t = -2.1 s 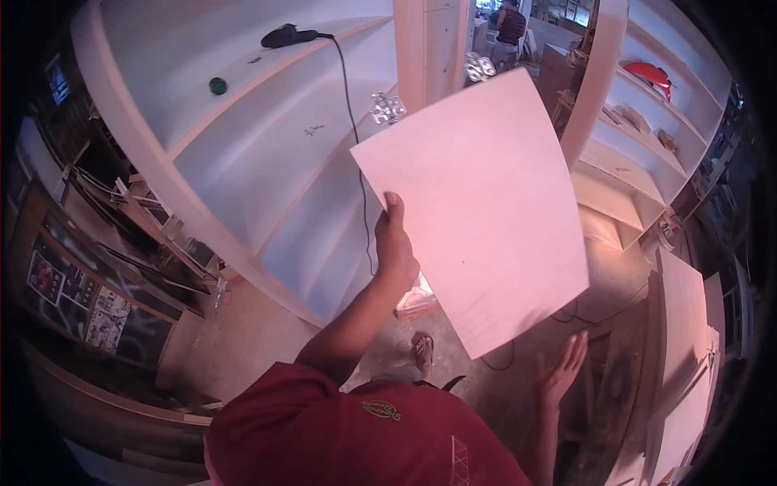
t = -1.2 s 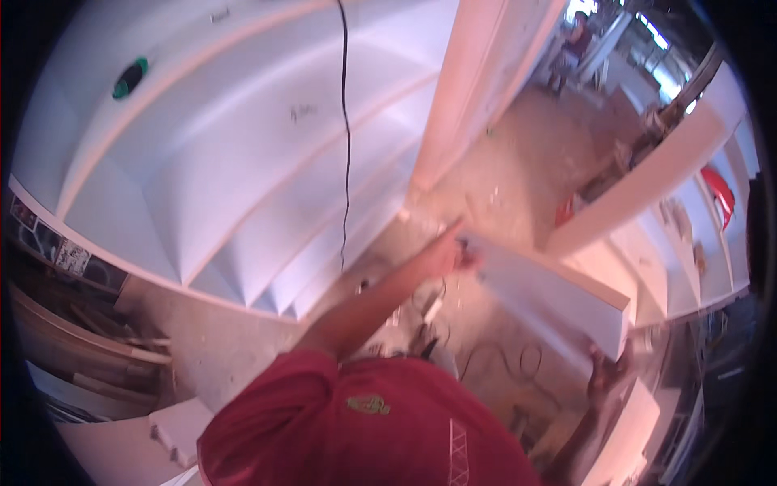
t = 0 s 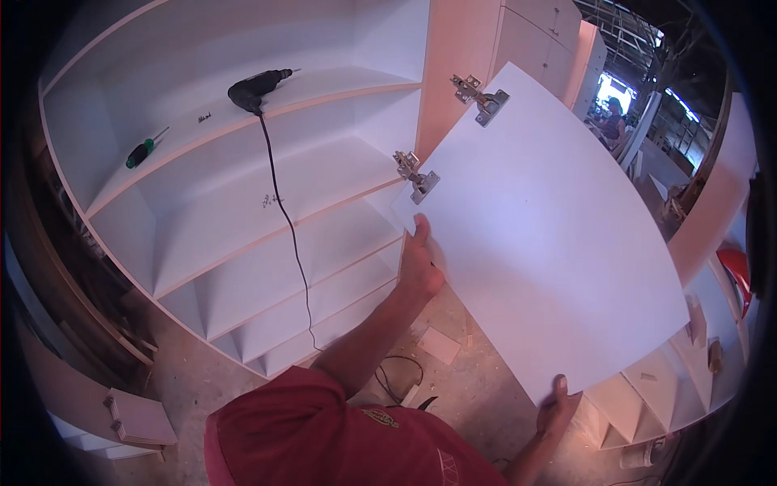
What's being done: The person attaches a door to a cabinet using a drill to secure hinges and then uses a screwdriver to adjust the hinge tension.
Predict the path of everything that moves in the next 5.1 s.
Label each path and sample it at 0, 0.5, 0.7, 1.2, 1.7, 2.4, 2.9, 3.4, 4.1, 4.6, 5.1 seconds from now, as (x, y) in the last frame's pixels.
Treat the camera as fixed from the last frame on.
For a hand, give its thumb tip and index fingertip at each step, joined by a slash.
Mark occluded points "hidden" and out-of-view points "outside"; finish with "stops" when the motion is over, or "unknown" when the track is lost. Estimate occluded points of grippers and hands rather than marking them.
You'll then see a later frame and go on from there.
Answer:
white cabinet door with hinges: (549, 237) (536, 202) (532, 219) (553, 203) (562, 183) (551, 171) (561, 181) (549, 155) (519, 101) (525, 73) (523, 77)
left hand: (417, 217)/(436, 211) (405, 170)/(424, 167) (406, 192)/(418, 192) (197, 108)/(195, 103) (208, 118)/(199, 120) (291, 62)/(287, 57) (292, 75)/(290, 71) (299, 79)/(295, 73) (435, 123)/(443, 128) (433, 87)/(452, 87) (438, 87)/(454, 91)
right hand: (559, 378)/(574, 361) (554, 364)/(562, 345) (553, 364)/(538, 346) (542, 360)/(539, 347) (566, 309)/(559, 298) (563, 289)/(556, 277) (566, 320)/(562, 302) (566, 294)/(565, 283) (594, 236)/(593, 235) (618, 243)/(617, 217) (530, 155)/(537, 146)

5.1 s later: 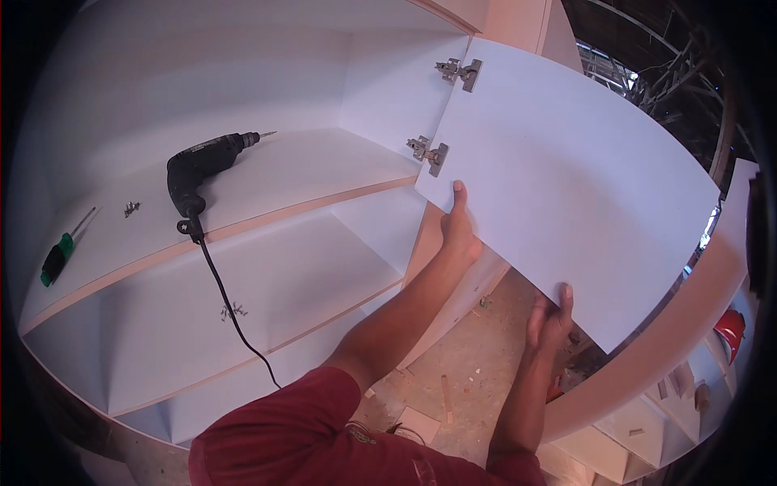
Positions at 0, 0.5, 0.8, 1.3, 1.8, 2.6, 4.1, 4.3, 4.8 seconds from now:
white cabinet door with hinges: (571, 182) (574, 169) (574, 165) (558, 147) (563, 154) (569, 158) stops
black corded electric drill: (200, 164) (200, 164) (200, 164) (200, 164) (200, 164) (211, 161) (279, 110) (311, 93) (344, 81)
small metal screw: (273, 132) (273, 132) (273, 132) (273, 132) (273, 132) (288, 136) (379, 48) (410, 45) (433, 52)
left hand: (459, 183)/(473, 185) (475, 166)/(477, 168) (468, 163)/(477, 169) (464, 171)/(455, 180) (182, 150)/(153, 154) (210, 163)/(187, 176) (264, 132)/(278, 128) (305, 108)/(305, 105) (342, 92)/(334, 87)
right hand: (568, 288)/(572, 269) (580, 261)/(584, 249) (580, 254)/(581, 244) (564, 229)/(562, 220) (576, 235)/(578, 230) stops

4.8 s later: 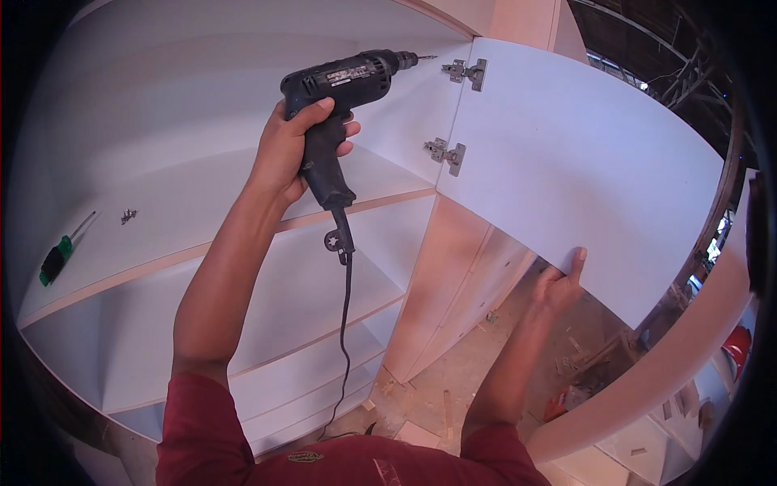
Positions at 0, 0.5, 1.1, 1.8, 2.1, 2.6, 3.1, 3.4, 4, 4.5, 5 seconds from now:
black corded electric drill: (338, 87) (352, 73) (358, 71) (362, 67) (361, 65) (362, 66) (362, 66) (366, 67) (368, 67) (370, 58) (365, 49)
small metal screw: (433, 56) (443, 54) (449, 53) (450, 53) (449, 57) stops
left hand: (332, 99)/(326, 94) (350, 79)/(340, 75) (355, 78)/(348, 76) (360, 70)/(349, 69) (354, 64)/(352, 66) (357, 66)/(354, 68) (359, 67)/(354, 68) (363, 69)/(357, 69) (368, 67)/(361, 67) (370, 59)/(362, 56) (364, 65)/(355, 44)

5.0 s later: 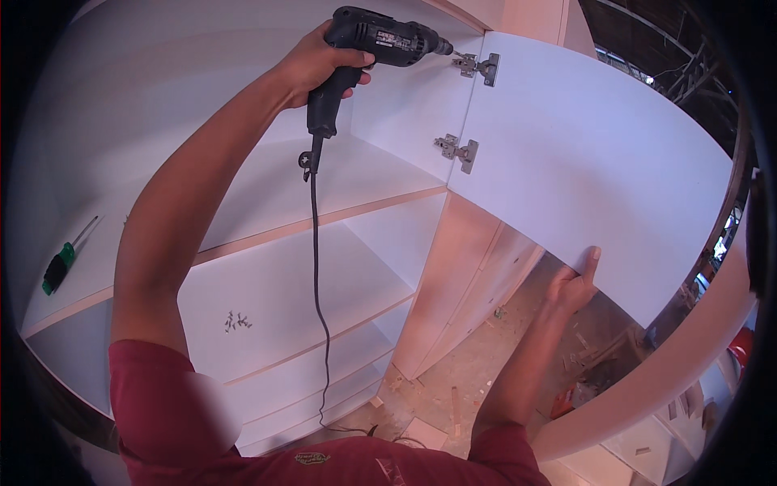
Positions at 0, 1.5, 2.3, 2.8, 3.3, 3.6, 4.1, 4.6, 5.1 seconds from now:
white cabinet door with hinges: (595, 160) (595, 164) (594, 163) (595, 164) (594, 164) (594, 164) (596, 160) (592, 164) (483, 174)
black corded electric drill: (374, 43) (372, 47) (377, 46) (379, 46) (377, 48) (376, 48) (382, 51) (300, 125) (209, 432)
left hand: (374, 59)/(363, 38) (374, 63)/(367, 42) (378, 68)/(368, 42) (381, 68)/(370, 44) (378, 67)/(369, 45) (377, 66)/(368, 45) (384, 67)/(374, 48) (288, 168)/(286, 139) (225, 474)/(212, 439)
right hand: (598, 249)/(605, 244) (598, 253)/(602, 247) (600, 253)/(603, 246) (601, 254)/(602, 246) (600, 254)/(602, 246) (599, 252)/(603, 246) (603, 257)/(603, 248) (592, 269)/(593, 261) (357, 283)/(358, 259)

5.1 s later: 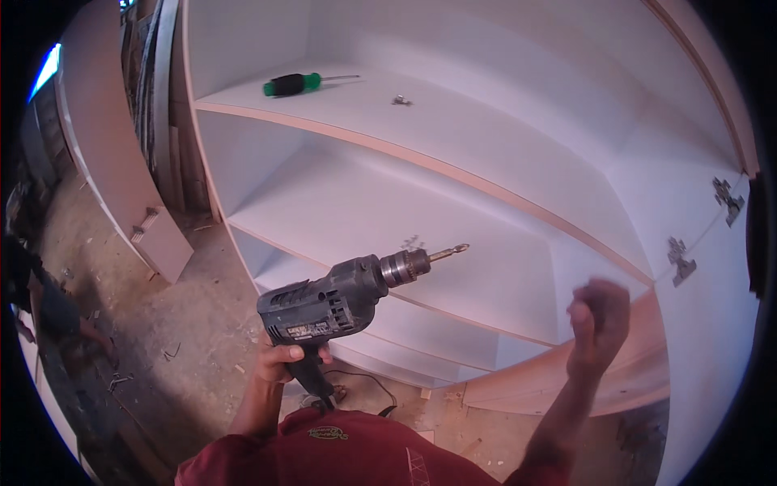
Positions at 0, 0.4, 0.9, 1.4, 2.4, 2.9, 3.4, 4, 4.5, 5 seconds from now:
black corded electric drill: (322, 310) (330, 319) (337, 301) (458, 361) (457, 388) (431, 378) (428, 361) (494, 313) (647, 205) (638, 223)
small metal screw: hidden hidden hidden hidden hidden hidden (530, 401) (637, 310) (697, 213) (666, 246)
left hand: (296, 352)/(315, 317) (314, 356)/(308, 293) (312, 332)/(319, 291) (439, 391)/(450, 339) (433, 414)/(451, 365) (396, 398)/(417, 348) (395, 381)/(425, 347) (459, 364)/(475, 310) (637, 213)/(625, 203) (639, 209)/(632, 220)
right hand: (577, 303)/(588, 284) (465, 124)/(467, 115) (457, 100)/(460, 98) (557, 383)/(548, 384) (546, 372)/(534, 367) (533, 390)/(531, 385) (539, 408)/(537, 405) (643, 318)/(638, 312) (703, 217)/(699, 212) (664, 245)/(663, 241)

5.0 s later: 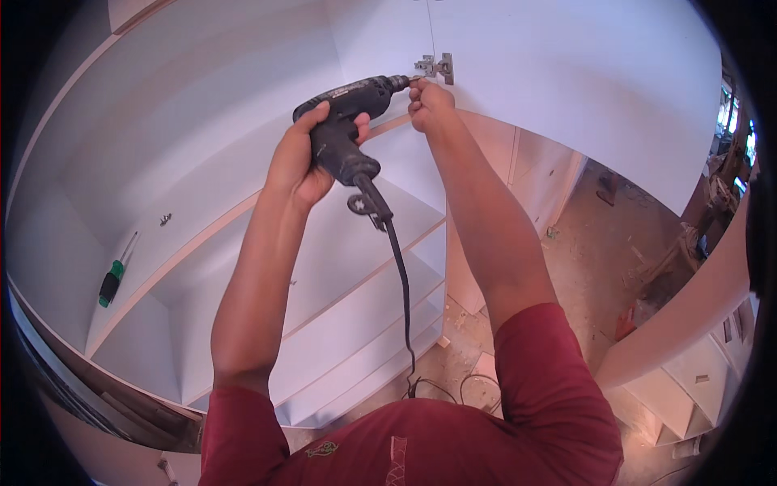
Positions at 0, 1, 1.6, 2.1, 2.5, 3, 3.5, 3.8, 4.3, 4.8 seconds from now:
black corded electric drill: (344, 109) (354, 111) (354, 112) (355, 113) (361, 110) (357, 112) (357, 111) (358, 111) (347, 117) (332, 256)
left hand: (325, 105)/(343, 111) (337, 111)/(356, 115) (341, 112)/(359, 119) (351, 116)/(361, 122) (369, 121)/(366, 118) (365, 131)/(356, 122) (365, 130)/(353, 120) (365, 129)/(356, 119) (349, 127)/(353, 128) (323, 303)/(304, 255)
right hand: (419, 80)/(415, 79) (424, 75)/(421, 74) (422, 79)/(422, 73) (425, 75)/(422, 75) (443, 132)/(459, 124) (426, 144)/(442, 137) (425, 144)/(441, 138) (424, 144)/(440, 137) (418, 145)/(433, 135) (433, 261)/(427, 240)

